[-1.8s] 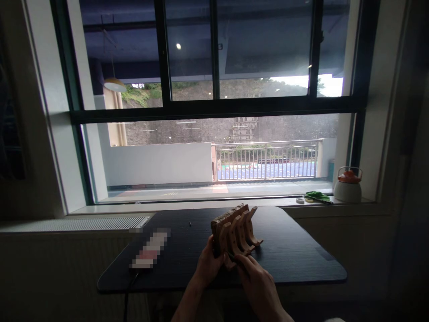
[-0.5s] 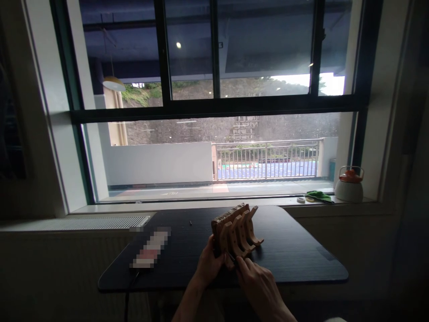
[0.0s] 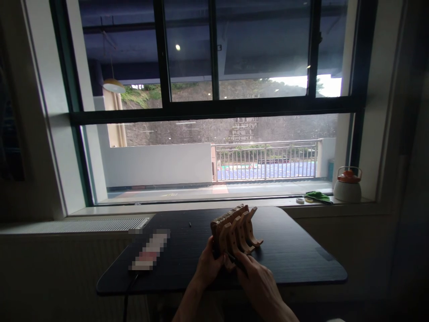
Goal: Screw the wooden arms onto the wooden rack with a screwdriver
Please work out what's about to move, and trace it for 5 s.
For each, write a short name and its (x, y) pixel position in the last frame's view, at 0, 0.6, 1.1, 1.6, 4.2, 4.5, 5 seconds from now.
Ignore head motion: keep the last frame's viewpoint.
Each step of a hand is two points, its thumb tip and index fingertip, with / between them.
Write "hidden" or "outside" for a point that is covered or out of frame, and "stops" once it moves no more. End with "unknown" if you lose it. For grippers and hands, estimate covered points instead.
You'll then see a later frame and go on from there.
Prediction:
right hand: (245, 270)/(234, 256) (242, 265)/(235, 258) (244, 266)/(233, 259) (245, 268)/(237, 256) (247, 267)/(238, 258) (242, 268)/(236, 264) (242, 268)/(234, 265)

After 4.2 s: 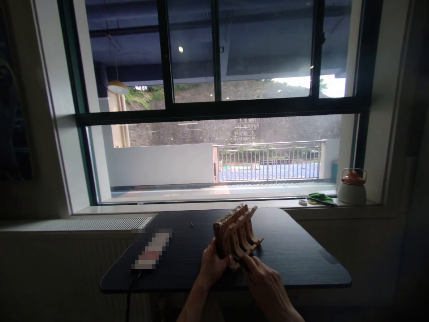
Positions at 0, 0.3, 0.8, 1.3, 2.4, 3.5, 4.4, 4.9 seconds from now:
left hand: (226, 256)/(223, 243) (225, 255)/(224, 243) (224, 256)/(222, 245) (226, 257)/(224, 244) (226, 236)/(218, 216) (224, 247)/(213, 226) (223, 256)/(221, 242) (224, 257)/(221, 242)

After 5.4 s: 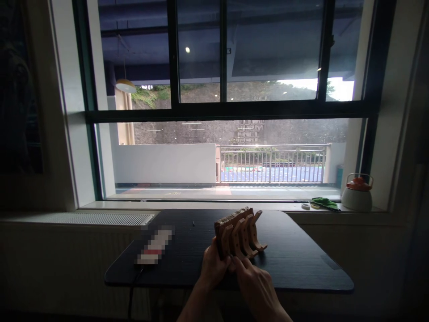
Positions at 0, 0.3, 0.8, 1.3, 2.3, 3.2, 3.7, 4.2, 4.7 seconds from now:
right hand: (244, 270)/(231, 259) (241, 266)/(231, 260) (243, 272)/(229, 258) (236, 262)/(232, 257) (244, 269)/(241, 265) (243, 259)/(238, 259) (241, 269)/(234, 262) (246, 273)/(240, 253) (244, 272)/(236, 263)

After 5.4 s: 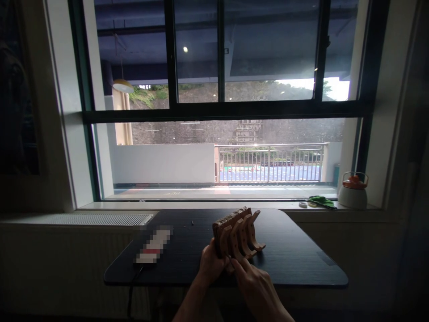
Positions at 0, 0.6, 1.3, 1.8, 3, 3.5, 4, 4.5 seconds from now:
right hand: (245, 274)/(229, 260) (241, 265)/(237, 252) (239, 263)/(236, 264) (244, 269)/(233, 267) (238, 262)/(234, 261) (245, 270)/(237, 252) (250, 270)/(239, 263) (242, 266)/(236, 262)

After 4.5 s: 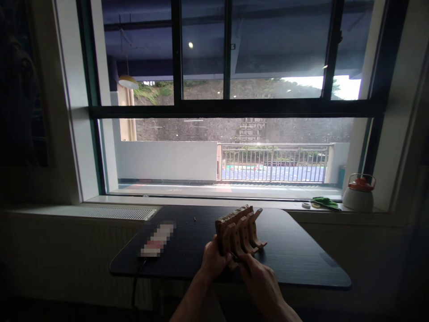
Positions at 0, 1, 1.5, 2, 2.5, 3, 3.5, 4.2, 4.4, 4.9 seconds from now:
right hand: (244, 264)/(238, 260) (245, 260)/(239, 261) (250, 264)/(237, 261) (246, 257)/(244, 256) (245, 266)/(237, 262) (251, 270)/(242, 254) (244, 269)/(236, 262) (248, 269)/(236, 259) (246, 266)/(237, 259) (248, 270)/(244, 252)

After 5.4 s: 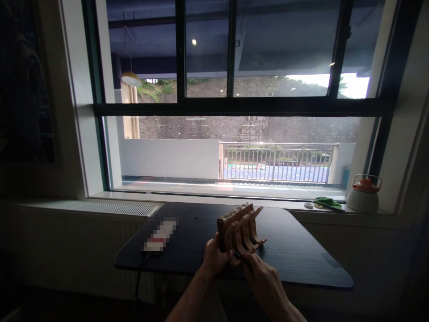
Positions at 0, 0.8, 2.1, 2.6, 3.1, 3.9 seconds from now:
right hand: (248, 263)/(241, 258) (249, 266)/(237, 256) (248, 262)/(245, 260) (251, 266)/(243, 258) (255, 270)/(248, 251) (250, 261)/(246, 265)

